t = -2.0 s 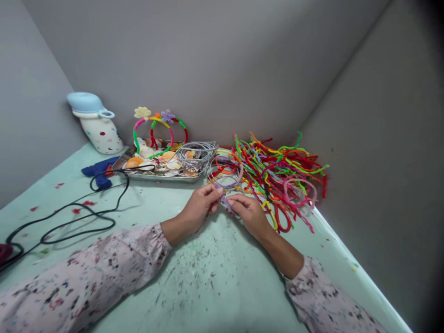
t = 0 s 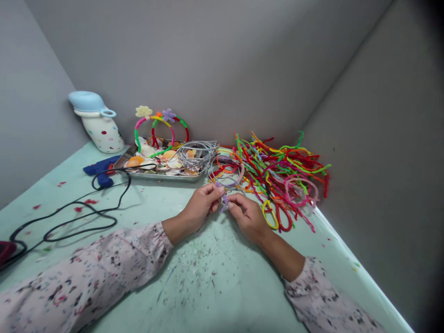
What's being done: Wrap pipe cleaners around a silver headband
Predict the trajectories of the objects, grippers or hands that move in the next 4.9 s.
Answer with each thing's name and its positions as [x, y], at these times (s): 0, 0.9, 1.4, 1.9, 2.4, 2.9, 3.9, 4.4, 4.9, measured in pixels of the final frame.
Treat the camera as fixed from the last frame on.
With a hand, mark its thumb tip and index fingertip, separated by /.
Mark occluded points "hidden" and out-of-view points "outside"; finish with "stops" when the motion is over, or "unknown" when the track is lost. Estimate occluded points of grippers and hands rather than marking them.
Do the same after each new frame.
light purple pipe cleaner: [224, 195] [224, 194] [224, 194] [224, 194] [222, 192] [221, 185] stops

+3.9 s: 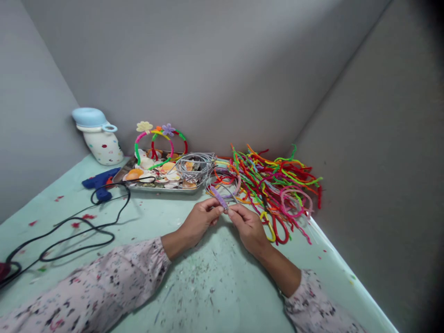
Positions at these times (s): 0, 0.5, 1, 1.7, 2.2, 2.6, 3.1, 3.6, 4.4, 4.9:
left hand: [227, 208]/[225, 211] [226, 208]/[225, 210] [223, 203]/[218, 213] [225, 204]/[220, 213] [226, 204]/[222, 211] [225, 204]/[222, 211] [226, 204]/[222, 211] [226, 204]/[220, 214] [225, 204]/[221, 213] [223, 200]/[220, 211]

